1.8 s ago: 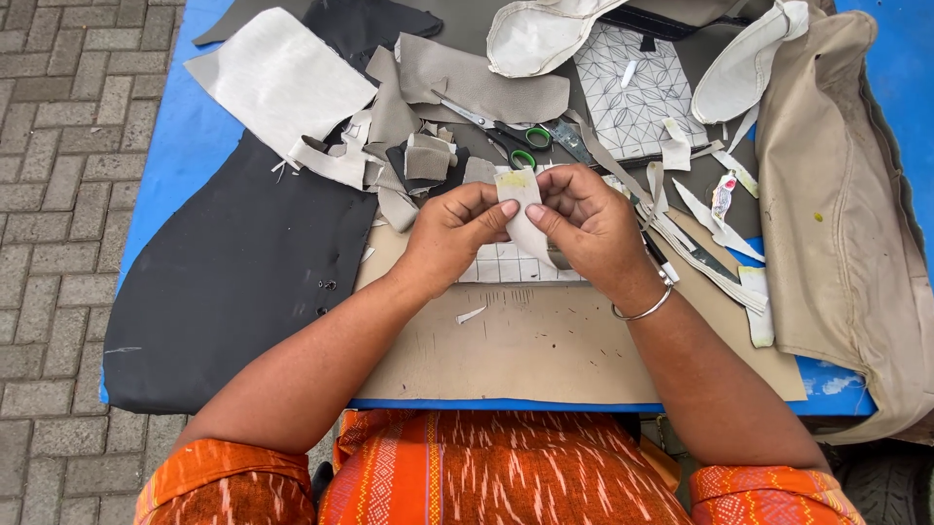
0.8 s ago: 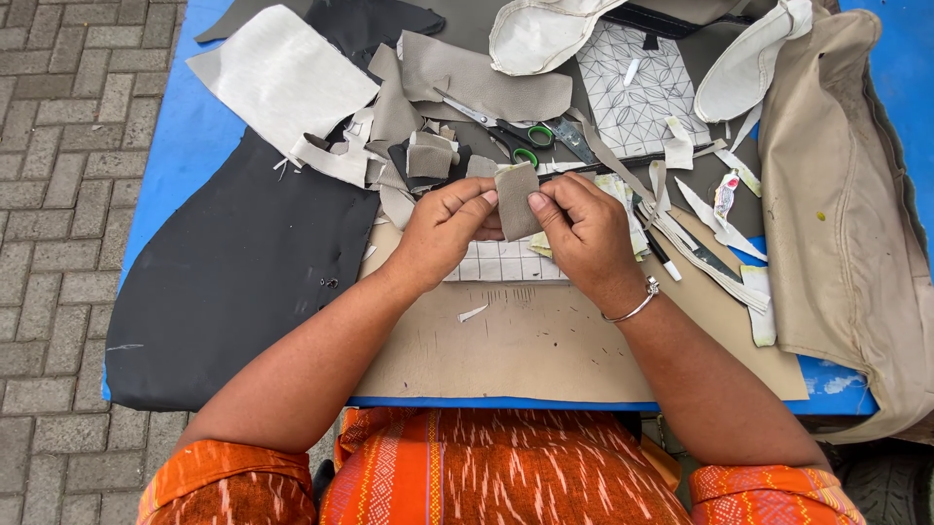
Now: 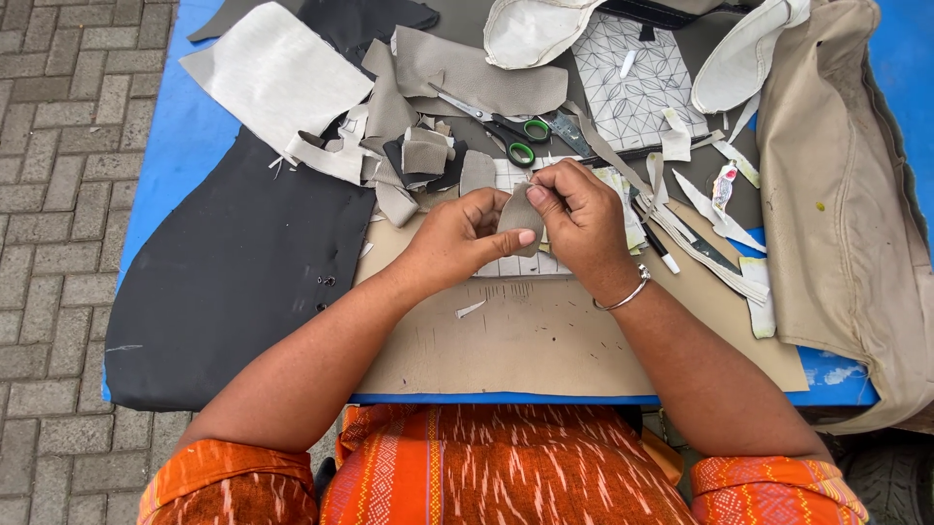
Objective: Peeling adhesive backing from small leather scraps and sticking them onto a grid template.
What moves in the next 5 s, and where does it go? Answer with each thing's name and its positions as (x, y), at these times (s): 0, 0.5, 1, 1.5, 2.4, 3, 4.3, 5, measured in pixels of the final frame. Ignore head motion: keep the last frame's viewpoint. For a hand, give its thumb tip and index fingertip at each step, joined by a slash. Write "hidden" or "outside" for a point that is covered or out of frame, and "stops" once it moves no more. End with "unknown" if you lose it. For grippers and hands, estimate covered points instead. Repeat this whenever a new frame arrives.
gray leather strip with white back: (521, 219) (521, 211) (515, 189) (515, 195) (453, 146) stops
brown-gray leather strip: hidden hidden (564, 235) (564, 235) (549, 205) (507, 199) (511, 220) (507, 216)
left hand: (520, 239)/(514, 218) (520, 233)/(515, 205) (496, 196)/(491, 183) (490, 192)/(490, 181) (528, 223)/(519, 167) (491, 183)/(497, 172) (512, 214)/(512, 207) (527, 240)/(518, 224)
right hand: (534, 182)/(532, 191) (538, 177)/(539, 184) (535, 183)/(537, 173) (538, 180)/(539, 177) (571, 172)/(570, 164) (530, 206)/(522, 210) (525, 204)/(525, 199) (519, 203)/(523, 214)

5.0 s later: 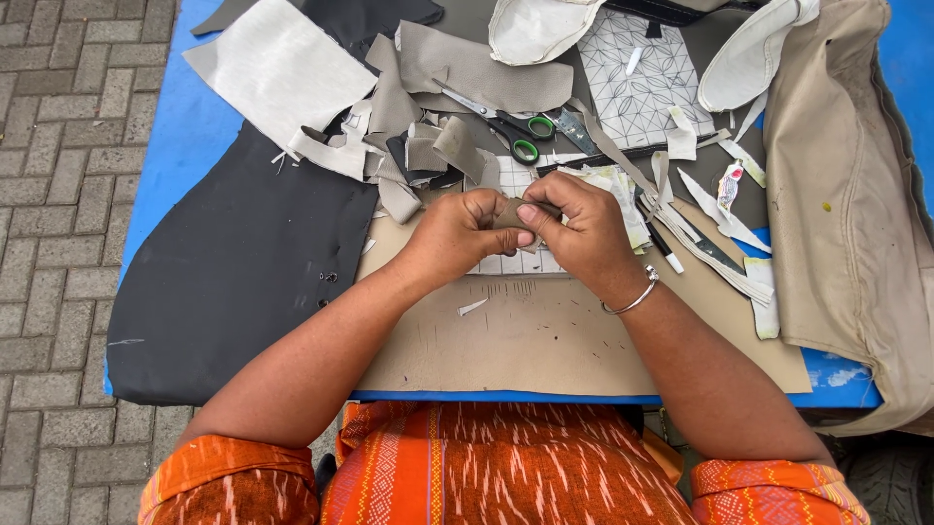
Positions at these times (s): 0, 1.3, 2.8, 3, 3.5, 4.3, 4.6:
brown-gray leather strip: (509, 214) (479, 152) (404, 130) stops
gray leather strip: hidden (564, 211) (516, 201) (516, 204) (521, 207) (512, 215) (513, 199)
left hand: (529, 239)/(520, 223) (474, 167)/(455, 129) (521, 200)/(522, 191) (520, 203)/(520, 194) (518, 205)/(518, 199) (501, 191)/(503, 194) (521, 217)/(516, 200)
right hand: (521, 201)/(526, 212) (575, 163)/(565, 144) (531, 189)/(537, 173) (530, 189)/(535, 174) (541, 190)/(544, 200) (529, 198)/(532, 204) (539, 187)/(538, 194)

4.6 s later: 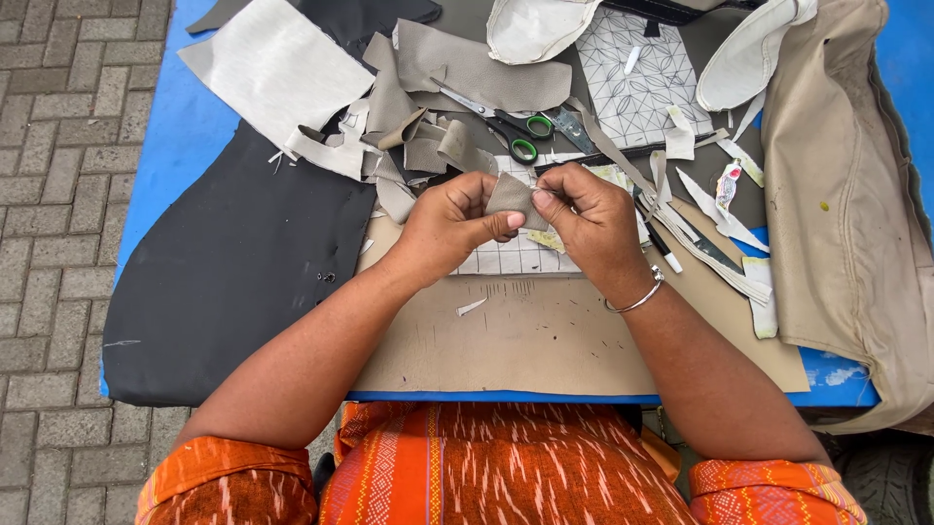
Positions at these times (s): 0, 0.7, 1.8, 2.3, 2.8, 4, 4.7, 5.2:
gray leather strip: (512, 198) (501, 178) hidden hidden hidden hidden hidden hidden
dark gray leather strip: hidden (551, 230) (512, 191) (514, 196) (516, 202) (518, 193) hidden hidden
black leather strip with white back: hidden hidden hidden hidden hidden hidden (612, 204) (562, 211)
left hand: (520, 217)/(515, 200) (496, 181)/(495, 168) (489, 187)/(503, 162) (525, 215)/(520, 169) (513, 203)/(513, 188) (510, 206)/(504, 197) (451, 169)/(466, 121) (533, 231)/(531, 183)
right hand: (538, 186)/(537, 194) (542, 184)/(545, 164) (529, 195)/(527, 168) (538, 192)/(544, 181) (529, 199)/(532, 184) (524, 210)/(521, 199) (608, 192)/(605, 160) (587, 184)/(591, 168)

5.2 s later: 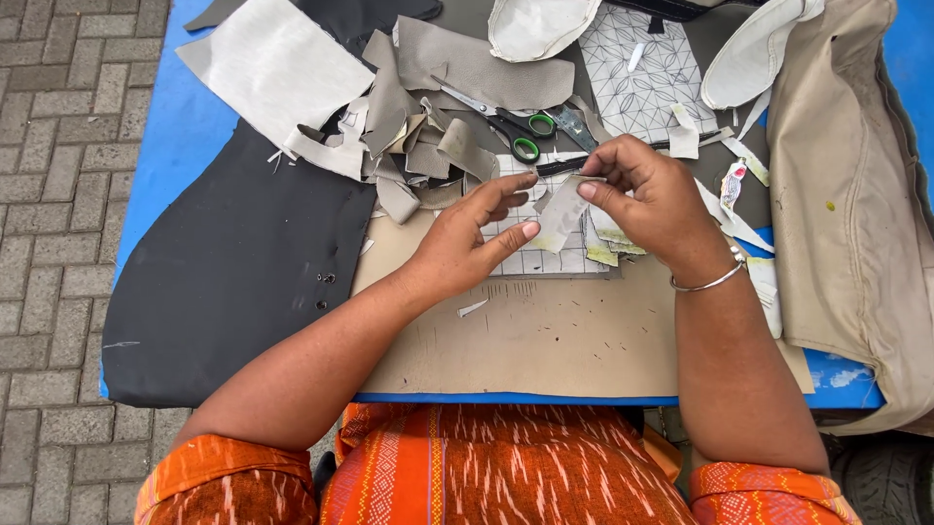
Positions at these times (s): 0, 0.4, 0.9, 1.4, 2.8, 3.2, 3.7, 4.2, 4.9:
black leather strip with white back: (563, 211) (517, 215) (517, 218) (521, 210) (526, 220) (464, 150) (433, 123) stops
black leather strip with white back: hidden hidden hidden hidden hidden (610, 208) (602, 207) (526, 222) (496, 191)
left hand: (534, 232)/(532, 183) (496, 204)/(511, 182) (494, 174)/(515, 175) (520, 223)/(517, 195) (528, 241)/(520, 198) (463, 163)/(461, 140) (523, 222)/(535, 184) (519, 213)/(509, 180) (476, 183)/(471, 179)
right hand: (588, 184)/(592, 168) (523, 221)/(522, 219) (529, 204)/(517, 195) (531, 200)/(532, 176) (535, 202)/(534, 186) (614, 164)/(604, 149) (603, 180)/(606, 170) (539, 192)/(542, 176) (508, 234)/(505, 197)

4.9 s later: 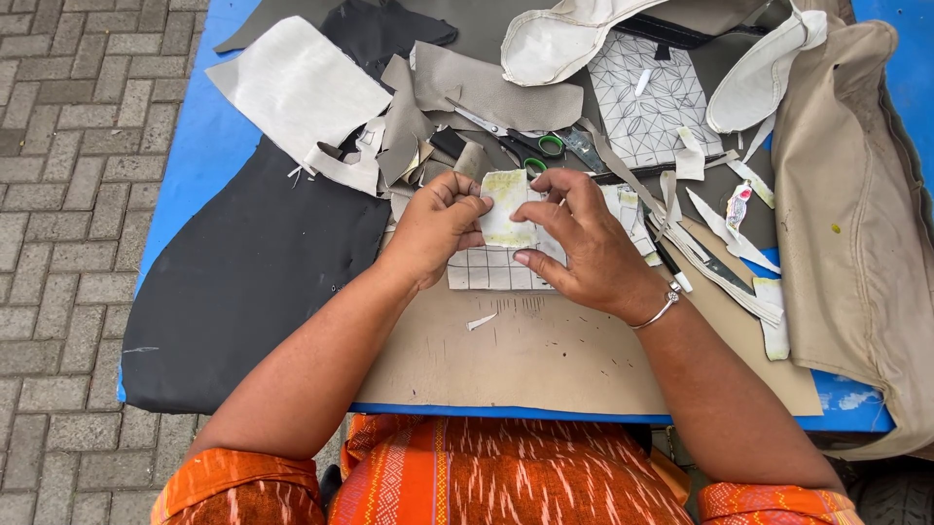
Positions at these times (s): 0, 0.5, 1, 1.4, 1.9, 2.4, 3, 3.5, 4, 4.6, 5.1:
black leather strip with white back: (508, 207) (525, 221) (522, 226) (519, 234) (521, 232) (486, 188) (443, 135) stops
black leather strip with white back: hidden hidden hidden hidden (553, 267) (548, 253) (515, 235) (515, 223) (528, 222) (527, 223) (534, 212)
left hand: (487, 199)/(483, 195) (500, 209)/(517, 209) (518, 228)/(516, 222) (513, 210)/(515, 220) (523, 235)/(520, 219) (440, 181)/(479, 135) (514, 224)/(517, 212) (504, 209)/(514, 194) (524, 234)/(523, 218) (530, 240)/(525, 224) (522, 230)/(523, 220)
right hand: (519, 249)/(516, 213) (533, 215)/(541, 201) (535, 212)/(535, 216) (534, 213)/(531, 226) (535, 210)/(538, 229) (549, 242)/(537, 190) (535, 213)/(524, 210) (522, 236)/(510, 213) (536, 215)/(540, 185) (552, 200)/(545, 214) (527, 225)/(534, 182)

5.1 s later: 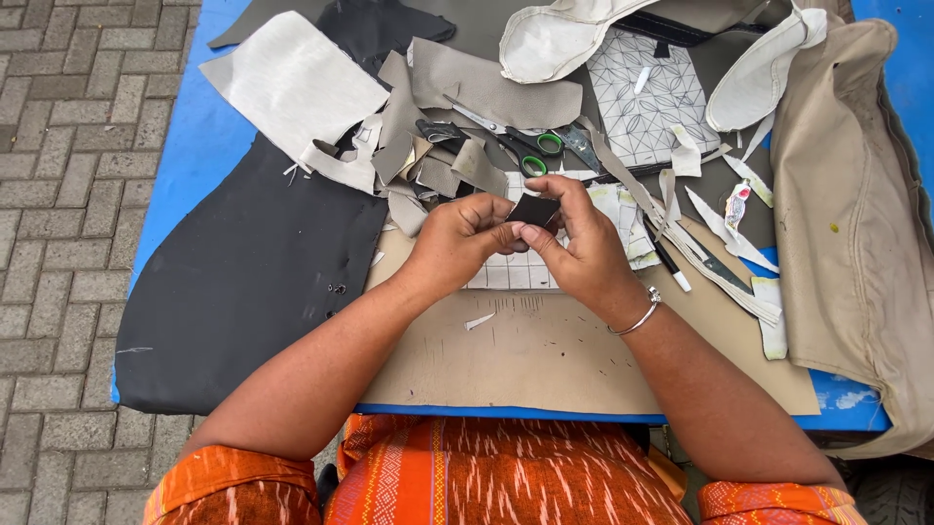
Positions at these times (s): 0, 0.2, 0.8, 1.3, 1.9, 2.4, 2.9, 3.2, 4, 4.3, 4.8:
black leather strip with white back: (533, 211) (525, 202) (418, 174) stops
black leather strip with white back: hidden hidden (601, 231) (517, 223) (530, 221) (530, 234) (533, 231) (507, 179) (456, 108) stops
leather strip with grid-lined white back: hidden hidden hidden hidden hidden hidden hidden hidden (601, 229) (554, 236) (514, 205)
left hand: (520, 229)/(521, 219) (517, 220)/(510, 193) (504, 218)/(525, 183) (498, 216)/(515, 199) (534, 230)/(530, 192) (532, 234)/(529, 205) (535, 247)/(532, 212) (499, 190)/(496, 167) (406, 136)/(491, 142) (510, 207)/(530, 188) (499, 205)/(500, 196)
right hand: (525, 224)/(533, 181) (547, 207)/(546, 179) (593, 192)/(595, 184) (518, 239)/(516, 236) (544, 214)/(542, 182) (547, 208)/(545, 207) (545, 207)/(547, 207) (596, 172)/(558, 169) (602, 189)/(604, 186) (563, 202)/(566, 198) (536, 240)/(516, 218)

